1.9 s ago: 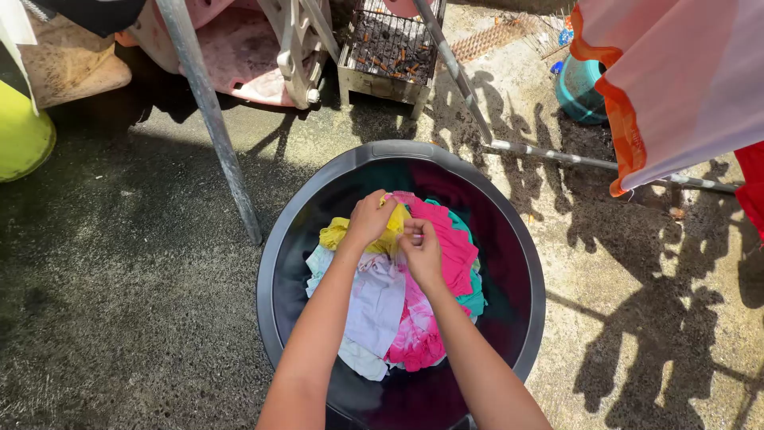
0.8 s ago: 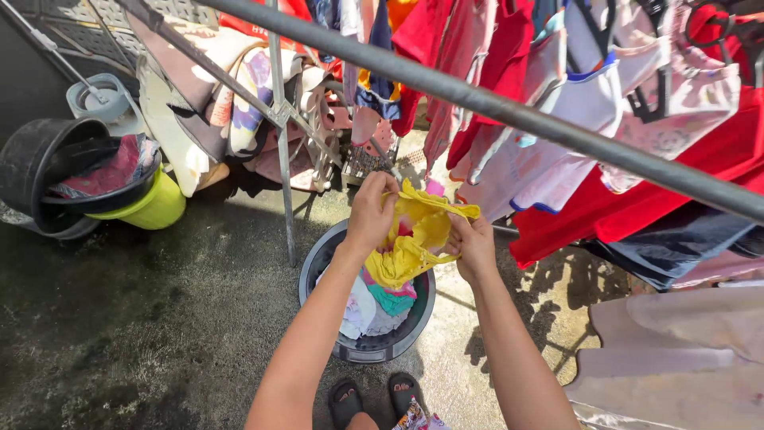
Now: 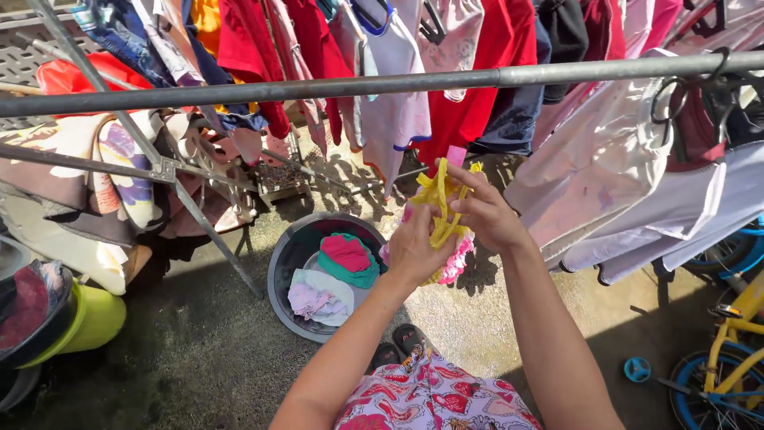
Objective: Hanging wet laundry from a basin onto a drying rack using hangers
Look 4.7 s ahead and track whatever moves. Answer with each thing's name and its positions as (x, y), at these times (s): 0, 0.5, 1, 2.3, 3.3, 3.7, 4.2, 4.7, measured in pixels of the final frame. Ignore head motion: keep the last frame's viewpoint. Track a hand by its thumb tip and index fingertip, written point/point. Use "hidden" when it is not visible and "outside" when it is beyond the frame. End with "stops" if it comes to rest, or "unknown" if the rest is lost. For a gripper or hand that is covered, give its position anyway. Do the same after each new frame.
yellow and pink tie-dye dress: (439, 227) (455, 274) (471, 304) (528, 321) outside outside outside outside
left hand: (455, 240)/(438, 217) (481, 263)/(499, 262) (500, 251)/(514, 255) (555, 279)/(562, 262) outside outside outside outside
right hand: (450, 208)/(442, 164) (491, 239)/(479, 200) (489, 271)/(493, 252) (589, 317)/(599, 286) outside outside outside outside

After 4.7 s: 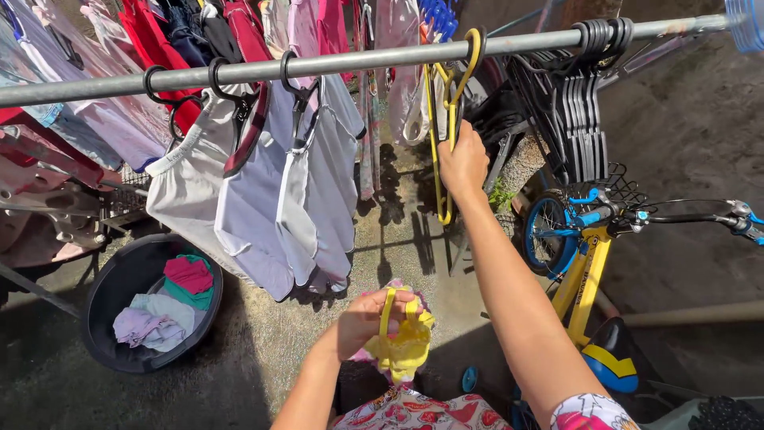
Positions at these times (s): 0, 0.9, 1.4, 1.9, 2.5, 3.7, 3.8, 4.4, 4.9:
yellow and pink tie-dye dress: (403, 344) (439, 307) (426, 330) (394, 346) (301, 426) (213, 429) (224, 429) (303, 382) (342, 345)
gray plastic hanger: hidden hidden (586, 110) (530, 201) (427, 369) (190, 360) (204, 362) (353, 313) (377, 221)
yellow plastic hanger: (444, 131) (511, 137) stops
left hand: (400, 329)/(412, 300) (436, 311)/(443, 283) (430, 313)/(440, 285) (406, 320)/(415, 284) (318, 387)/(330, 372) (78, 389)/(90, 379) (90, 382)/(99, 373) (302, 290)/(311, 274) (383, 255)/(378, 222)
right hand: (449, 143)/(456, 132) (555, 139)/(561, 121) (593, 141)/(592, 127) unknown

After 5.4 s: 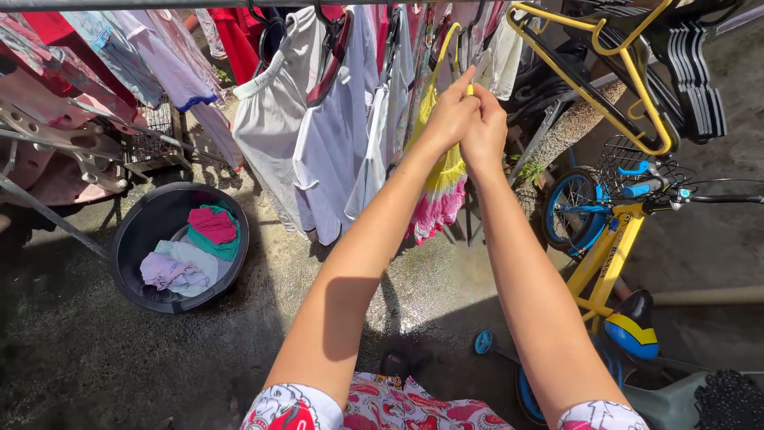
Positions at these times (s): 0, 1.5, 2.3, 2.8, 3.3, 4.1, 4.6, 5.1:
yellow and pink tie-dye dress: (439, 167) hidden hidden hidden hidden hidden hidden (442, 139)
pale mint shorts: (191, 265) (191, 265) (191, 265) (203, 268) (171, 248) (70, 200) (129, 217) (250, 274)
left hand: (475, 104)/(475, 72) (138, 315)/(145, 293) (180, 268)/(181, 267) (180, 257)/(173, 255) (177, 239)/(177, 247) (18, 197)/(22, 201) (27, 185)/(38, 175) (186, 217)/(200, 215)
right hand: (475, 103)/(474, 86) (142, 322)/(138, 307) (203, 273)/(202, 259) (207, 264)/(209, 253) (179, 245)/(180, 233) (99, 149)/(80, 164) (173, 229)/(192, 193) (297, 348)/(319, 303)

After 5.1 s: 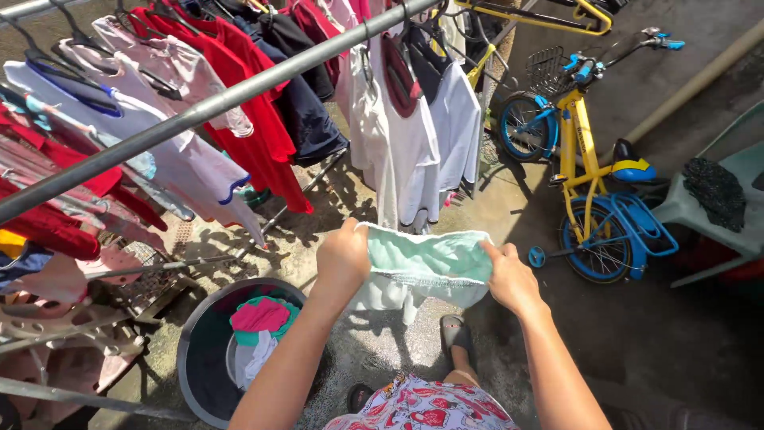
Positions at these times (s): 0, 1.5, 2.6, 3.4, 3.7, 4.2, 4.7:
pale mint shorts: (418, 265) (547, 136) (551, 127) (547, 167) (550, 180) (574, 216) (646, 177)
black plastic hanger: hidden (520, 24) (671, 60) (683, 41) (563, 160) (579, 180) (677, 115)
left hand: (354, 248)/(362, 241) (531, 131)/(526, 118) (545, 99)/(539, 92) (572, 115)/(546, 127) (463, 224)/(438, 236) (487, 226)/(450, 240) (648, 159)/(635, 143)
right hand: (501, 280)/(483, 248) (527, 43)/(523, 46) (735, 90)/(717, 84) (558, 194)/(543, 182) (629, 151)/(623, 152) (643, 188)/(615, 181) (691, 181)/(654, 157)

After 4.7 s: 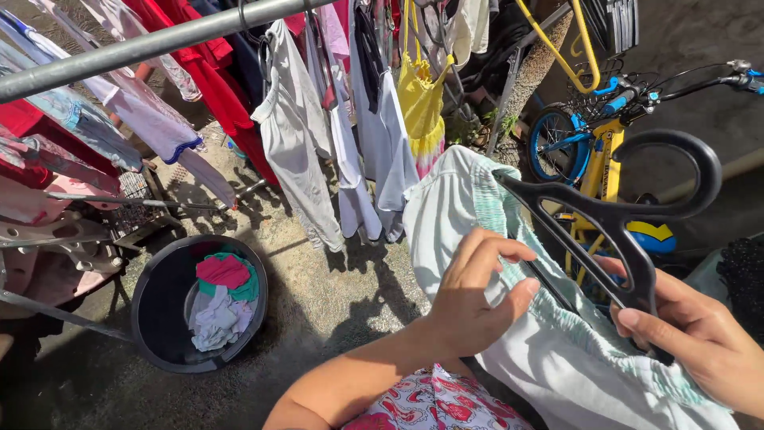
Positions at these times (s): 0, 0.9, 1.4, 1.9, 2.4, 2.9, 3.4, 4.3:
pale mint shorts: (525, 299) (482, 114) (484, 130) stops
black plastic hanger: (603, 227) outside outside (471, 32) stops
left hand: (525, 280)/(526, 249) (500, 33)/(486, 10) (496, 45)/(485, 22) (492, 120)/(484, 88) (261, 314)/(262, 298) (193, 360)/(199, 350) (206, 334)/(210, 327) (258, 294)/(258, 292)
right hand: (620, 311)/(595, 259) (502, 33)/(495, 12) (492, 43)/(486, 21) (488, 119)/(487, 89) (262, 315)/(246, 302) (203, 365)/(184, 352) (224, 334)/(220, 323) (269, 291)/(268, 281)

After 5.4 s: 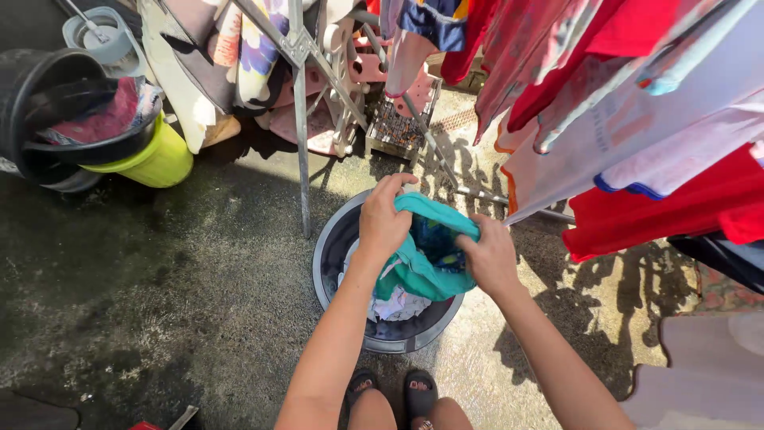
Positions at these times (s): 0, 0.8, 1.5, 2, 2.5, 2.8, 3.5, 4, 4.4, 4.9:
teal garment with patterned inside: (427, 248) (522, 283) outside outside outside outside outside outside outside outside
left hand: (397, 219)/(417, 187) (371, 157)/(384, 129) outside outside outside outside outside outside outside outside
right hand: (466, 241)/(461, 243) outside/(758, 283) outside outside unknown

